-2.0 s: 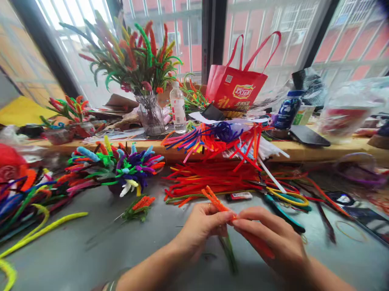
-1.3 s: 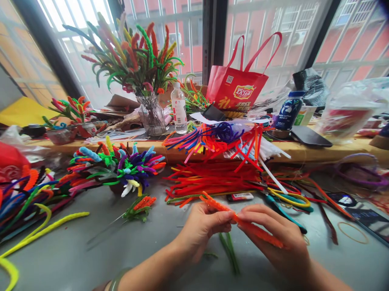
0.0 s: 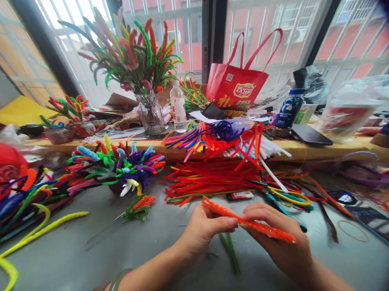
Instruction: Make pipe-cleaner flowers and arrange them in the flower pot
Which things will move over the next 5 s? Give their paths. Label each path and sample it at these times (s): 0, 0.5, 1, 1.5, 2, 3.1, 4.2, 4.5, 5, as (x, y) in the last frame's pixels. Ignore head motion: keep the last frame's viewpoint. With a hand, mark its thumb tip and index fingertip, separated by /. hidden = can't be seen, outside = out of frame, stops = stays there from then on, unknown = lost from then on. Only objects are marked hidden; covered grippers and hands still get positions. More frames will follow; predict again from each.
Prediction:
orange pipe cleaners: (242, 221) (244, 215) (238, 222) (236, 230) (233, 230) (235, 226) (242, 227) (237, 224) (235, 217)
left hand: (241, 220)/(238, 222) (219, 190)/(220, 190) (238, 227)/(237, 233) (239, 232)/(239, 235) (234, 231)/(237, 241) (237, 228)/(236, 232) (223, 215)/(235, 203) (235, 219)/(248, 216) (254, 229)/(255, 224)
right hand: (244, 222)/(242, 225) (243, 215)/(246, 220) (241, 226)/(237, 212) (246, 233)/(235, 231) (246, 234)/(234, 239) (248, 227)/(236, 223) (238, 214)/(238, 225) (239, 211)/(238, 216) (238, 209)/(237, 206)

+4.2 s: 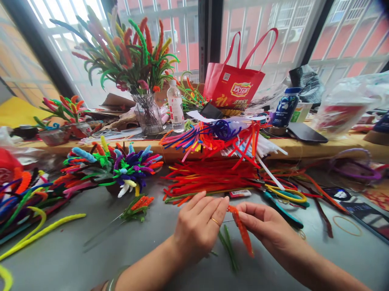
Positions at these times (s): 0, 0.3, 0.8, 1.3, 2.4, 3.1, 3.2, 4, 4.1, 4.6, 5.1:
orange pipe cleaners: (239, 225) (235, 223) (233, 215) (234, 218) (241, 207) (237, 215) (236, 215) (215, 184) (210, 180) (215, 188) (221, 202)
thin metal wire: (187, 225) (187, 225) (187, 225) (187, 225) (187, 225) (187, 225) (187, 225) (187, 225) (187, 225) (187, 225) (223, 209)
left hand: (221, 214)/(232, 202) (232, 217)/(246, 214) (251, 227)/(252, 221) (245, 231)/(244, 235) (239, 214)/(241, 236) (238, 217)/(241, 228) (240, 222)/(241, 227) (215, 192)/(213, 194) (210, 188)/(208, 190) (212, 193)/(211, 196) (210, 197)/(212, 198)
right hand: (235, 212)/(236, 223) (237, 209)/(236, 214) (235, 207)/(235, 204) (239, 204)/(239, 210) (234, 212)/(234, 222) (234, 207)/(231, 214) (233, 209)/(229, 214) (245, 187)/(241, 185) (244, 190)/(243, 193) (236, 216)/(238, 222) (245, 207)/(237, 213)

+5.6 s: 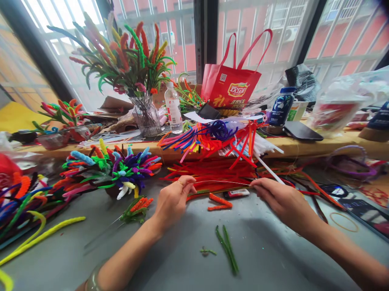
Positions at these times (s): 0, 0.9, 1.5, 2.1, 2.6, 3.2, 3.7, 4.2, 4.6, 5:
thin metal wire: (220, 181) (227, 181) (215, 175) (218, 178) (213, 179) (214, 181) (214, 181) (215, 181) (228, 179) (228, 178)
left hand: (191, 185)/(196, 181) (212, 207)/(212, 207) (222, 209)/(221, 210) (230, 216)/(227, 220) (230, 218)/(226, 223) (232, 219)/(229, 227) (234, 223)/(231, 231) (234, 223)/(228, 231) (223, 216)/(220, 222) (218, 212)/(215, 219)
right hand: (255, 188)/(249, 190) (271, 178)/(267, 177) (224, 206)/(225, 214) (226, 201)/(226, 204) (221, 201)/(223, 205) (222, 202)/(223, 207) (223, 203)/(223, 207) (222, 205)/(223, 211) (270, 199)/(271, 184) (269, 206)/(267, 195)

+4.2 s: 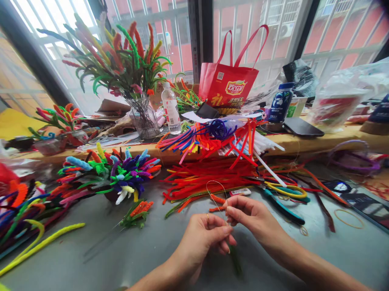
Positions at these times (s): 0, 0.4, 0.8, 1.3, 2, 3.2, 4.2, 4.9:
thin metal wire: (215, 184) (226, 182) (224, 181) (226, 179) (241, 200) (247, 208) (220, 194) (226, 197)
teal-handled pliers: (277, 201) (277, 201) (277, 201) (277, 201) (277, 201) (277, 201) (297, 203) (301, 221)
left hand: (237, 226)/(231, 233) (225, 218)/(222, 224) (220, 213)/(218, 221) (223, 211)/(217, 217) (241, 236)/(230, 238) (244, 238)/(238, 242) (222, 206)/(223, 216) (220, 209)/(222, 221)
right hand: (224, 207)/(225, 213) (273, 198)/(273, 183) (272, 206)/(270, 194) (277, 203)/(274, 189) (253, 194)/(255, 210) (254, 187)/(254, 187) (262, 217)/(260, 195) (305, 233)/(294, 208)

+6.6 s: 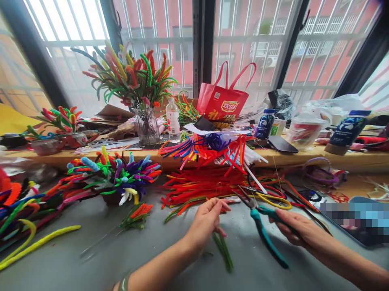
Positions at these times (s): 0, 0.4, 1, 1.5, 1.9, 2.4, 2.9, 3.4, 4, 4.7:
thin metal wire: (224, 191) (243, 187) (233, 177) (215, 159) (209, 169) hidden hidden hidden (220, 208) (221, 209)
teal-handled pliers: (258, 213) (252, 217) (249, 206) (239, 181) (231, 198) (245, 194) (249, 208) (250, 214) (254, 217) (254, 223)
left hand: (225, 200)/(230, 211) (250, 198)/(254, 208) (245, 187)/(244, 192) (228, 167)/(227, 170) (228, 182)/(227, 185) (211, 184)/(213, 194) (221, 193)/(213, 221) (219, 197)/(207, 222) (220, 204)/(212, 224) (219, 210)/(209, 231)
right hand: (273, 206)/(279, 229) (265, 204)/(253, 215) (258, 211)/(254, 216) (279, 200)/(270, 200) (239, 225)/(238, 186) (257, 217)/(249, 191) (262, 234)/(243, 199) (260, 238)/(244, 202) (262, 240)/(245, 207) (262, 243)/(248, 210)

